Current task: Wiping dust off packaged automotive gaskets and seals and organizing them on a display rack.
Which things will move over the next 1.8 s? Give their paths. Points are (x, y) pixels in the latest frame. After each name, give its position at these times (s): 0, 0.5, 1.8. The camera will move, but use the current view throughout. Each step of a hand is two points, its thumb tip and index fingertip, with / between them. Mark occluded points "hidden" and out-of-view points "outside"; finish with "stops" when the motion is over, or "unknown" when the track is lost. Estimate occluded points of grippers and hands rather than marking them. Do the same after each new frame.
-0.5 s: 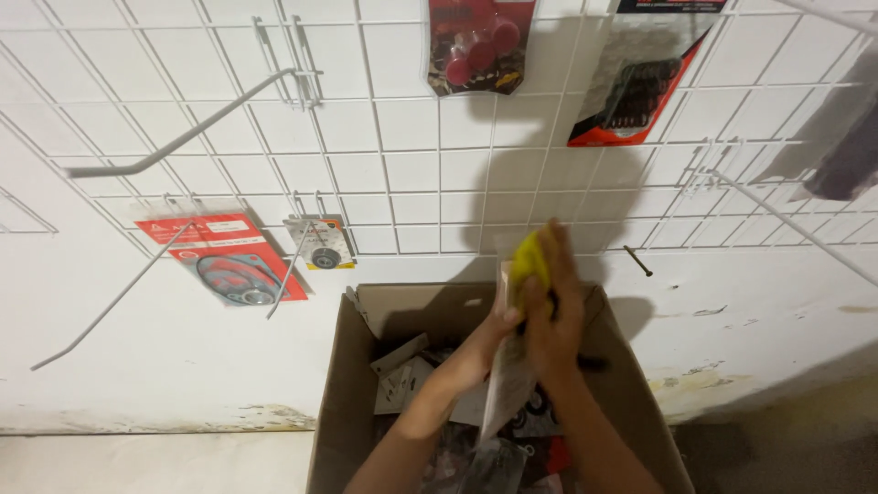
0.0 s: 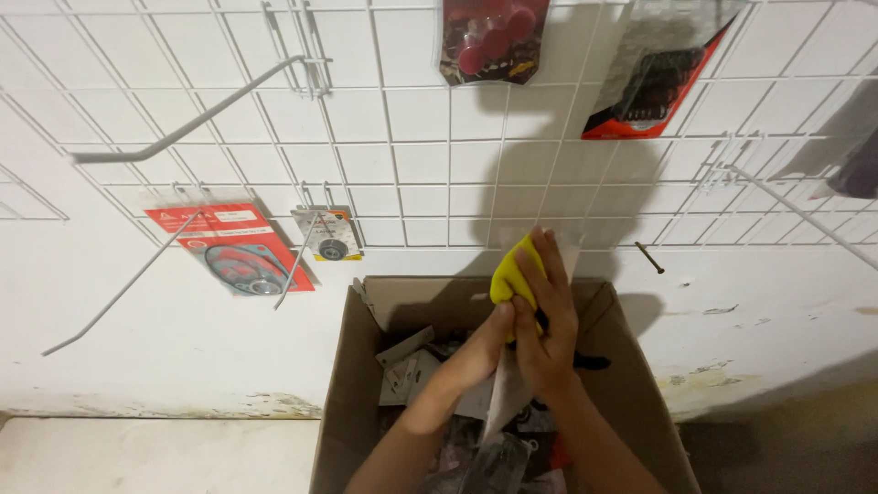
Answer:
yellow cleaning cloth: (517, 274) (532, 260) (552, 251)
flat gasket package with white printed back: (519, 350) (509, 348) (506, 326)
left hand: (512, 317)/(527, 260) (512, 302)/(523, 281) (483, 292)/(521, 292)
right hand: (524, 286)/(530, 242) (533, 274)/(541, 234) (539, 265)/(551, 224)

